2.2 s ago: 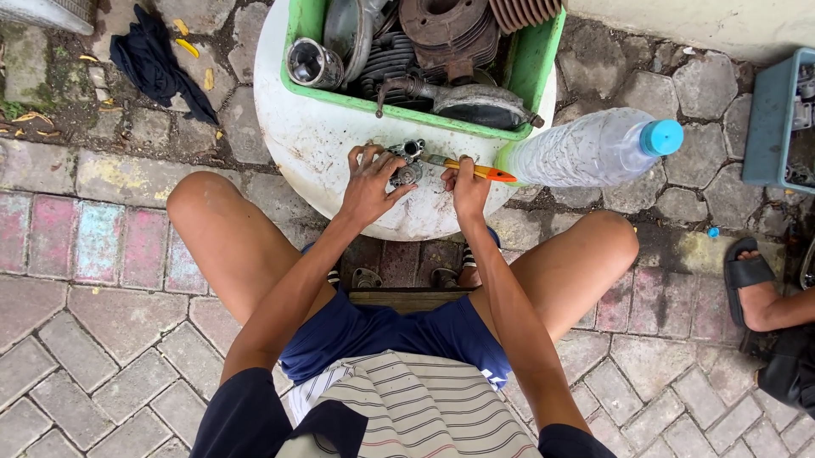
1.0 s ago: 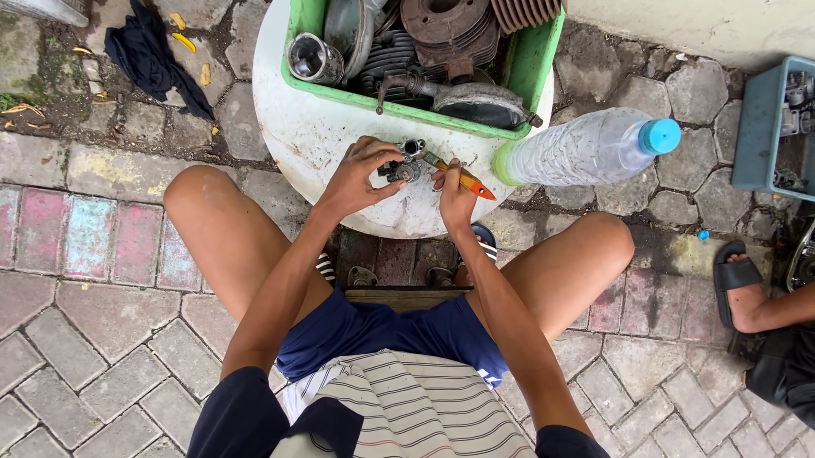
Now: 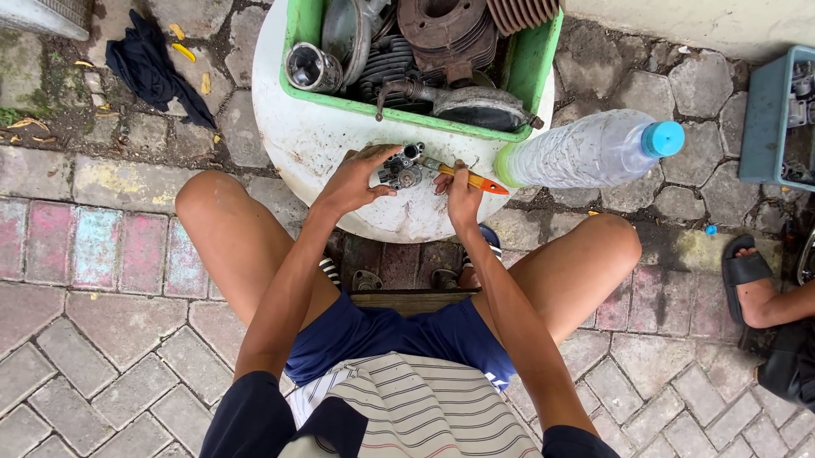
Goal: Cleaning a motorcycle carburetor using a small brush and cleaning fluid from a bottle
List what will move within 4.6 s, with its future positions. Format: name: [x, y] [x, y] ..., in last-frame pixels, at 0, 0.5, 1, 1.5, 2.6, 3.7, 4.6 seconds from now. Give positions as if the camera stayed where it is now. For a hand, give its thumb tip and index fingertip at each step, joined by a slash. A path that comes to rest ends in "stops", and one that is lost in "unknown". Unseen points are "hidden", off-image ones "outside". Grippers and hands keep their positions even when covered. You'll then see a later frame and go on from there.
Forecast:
small orange-handled brush: [466, 177] [468, 168] [472, 172] [460, 165] [470, 163] [433, 205] [449, 186]
right hand: [458, 164]/[437, 181] [462, 153]/[436, 172] [464, 162]/[447, 183] [450, 157]/[438, 182] [459, 157]/[446, 179] [420, 179]/[422, 206] [432, 176]/[421, 199]

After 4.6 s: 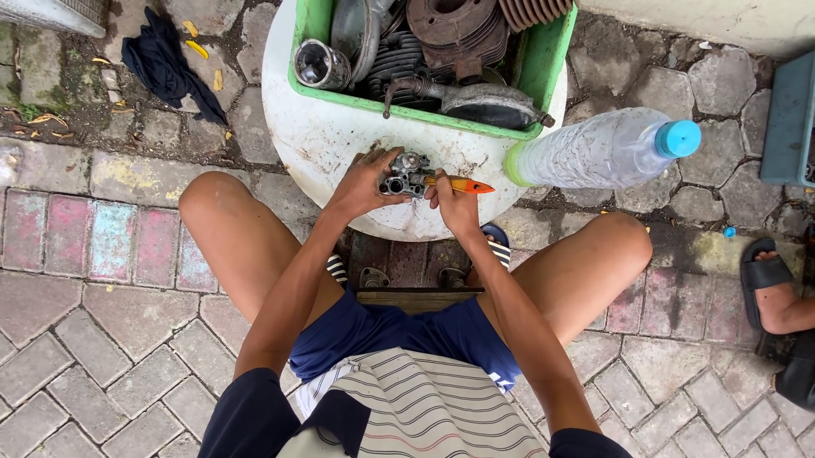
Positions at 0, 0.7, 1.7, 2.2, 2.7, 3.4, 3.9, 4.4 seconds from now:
small metal carburetor: [406, 176] [411, 177] [412, 177] [411, 177] [414, 176] [412, 177] [415, 185] [417, 188]
small orange-handled brush: [455, 184] [444, 194] [438, 198] [448, 190] [456, 195] [452, 183] [460, 182] [461, 180]
left hand: [410, 203]/[404, 149] [427, 201]/[423, 153] [427, 197]/[423, 148] [428, 204]/[422, 146] [429, 197]/[416, 149] [422, 198]/[418, 152] [423, 199]/[415, 166] [421, 197]/[416, 172]
right hand: [437, 175]/[426, 197] [424, 183]/[440, 205] [432, 183]/[437, 206] [437, 177]/[438, 205] [448, 174]/[446, 202] [437, 174]/[437, 198] [447, 180]/[443, 204] [448, 179]/[438, 204]

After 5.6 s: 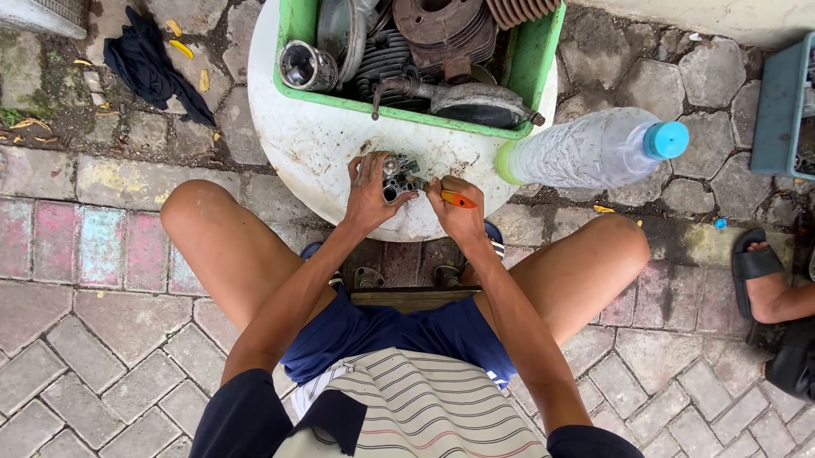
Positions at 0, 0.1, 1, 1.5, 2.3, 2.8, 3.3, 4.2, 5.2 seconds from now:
small metal carburetor: [399, 177] [398, 176] [392, 160] [395, 160] [397, 160] [396, 160] [396, 159] [401, 164] [398, 166]
small orange-handled brush: [446, 195] [448, 192] [443, 201] [436, 205] [428, 213] [423, 214] [420, 215] [463, 193] [466, 200]
left hand: [418, 192]/[392, 155] [418, 194]/[392, 155] [411, 170]/[386, 134] [406, 160]/[391, 129] [401, 163]/[392, 129] [398, 161]/[391, 127] [398, 157]/[391, 126] [417, 172]/[415, 164] [406, 146]/[399, 150]
right hand: [436, 176]/[440, 205] [442, 173]/[444, 202] [436, 179]/[436, 208] [424, 186]/[423, 210] [418, 194]/[418, 208] [413, 193]/[415, 213] [407, 196]/[410, 210] [450, 181]/[434, 202] [454, 187]/[442, 211]

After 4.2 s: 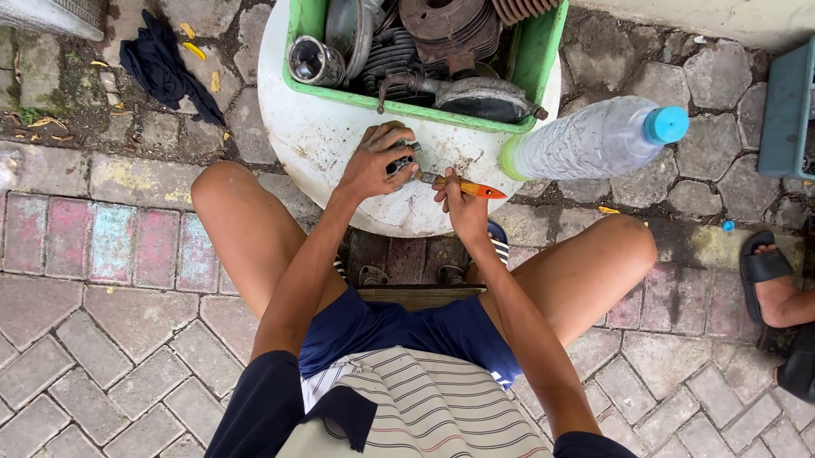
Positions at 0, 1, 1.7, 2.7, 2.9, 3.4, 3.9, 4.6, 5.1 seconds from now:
small metal carburetor: [402, 158] [399, 159] [390, 142] stops
small orange-handled brush: [463, 186] [466, 193] [438, 181] [437, 176] [441, 177] [427, 185] [443, 171] [437, 175] [436, 172]
left hand: [418, 166]/[416, 159] [407, 139]/[400, 144] [373, 127]/[382, 119] [374, 128]/[382, 115] [373, 129]/[380, 115] [375, 126]/[377, 112] [378, 127]/[386, 119] stops
right hand: [450, 173]/[435, 195] [454, 180]/[443, 204] [424, 165]/[419, 190] [427, 161]/[428, 187] [424, 163]/[419, 187] [415, 168]/[410, 187] [434, 155]/[423, 179] [425, 156]/[417, 179] [419, 155]/[412, 180]

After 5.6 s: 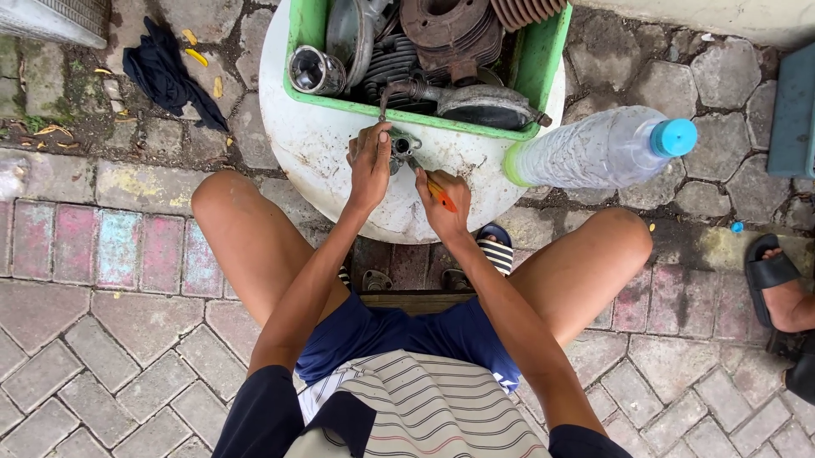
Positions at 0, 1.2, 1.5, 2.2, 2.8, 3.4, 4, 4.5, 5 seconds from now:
small orange-handled brush: [432, 186] [430, 196] [429, 196] [433, 194] [432, 194] [424, 199] [436, 188] [428, 201] [424, 203]
right hand: [420, 171]/[420, 191] [416, 183]/[414, 181] [415, 185]/[417, 182] [415, 179]/[412, 181] [414, 180]/[415, 180] [409, 181]/[412, 181] [426, 172]/[428, 176] [413, 184]/[412, 194] [404, 183]/[404, 193]

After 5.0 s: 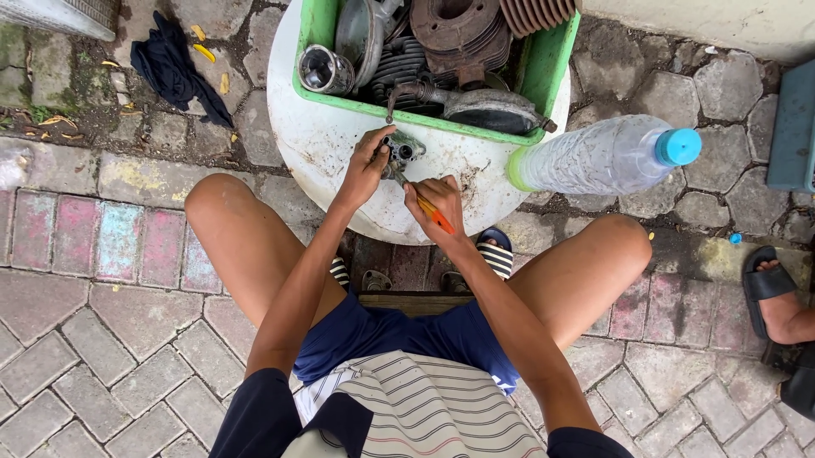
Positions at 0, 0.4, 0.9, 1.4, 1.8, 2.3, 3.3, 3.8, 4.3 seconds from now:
small orange-handled brush: [425, 205] [432, 200] [435, 202] [443, 206] [434, 206] [454, 196] [465, 191] [458, 183] [459, 174]
left hand: [382, 142]/[395, 123] [393, 174]/[396, 131] [393, 169]/[397, 149] [396, 186]/[399, 159] [395, 180]/[400, 154] [415, 180]/[412, 158] [399, 166]/[408, 155] stops
right hand: [406, 185]/[406, 194] [419, 182]/[416, 192] [416, 184]/[415, 194] [427, 189]/[422, 199] [416, 189]/[414, 197] [445, 175]/[436, 192] [456, 169]/[447, 193] [444, 169]/[434, 197] [448, 162]/[436, 192]

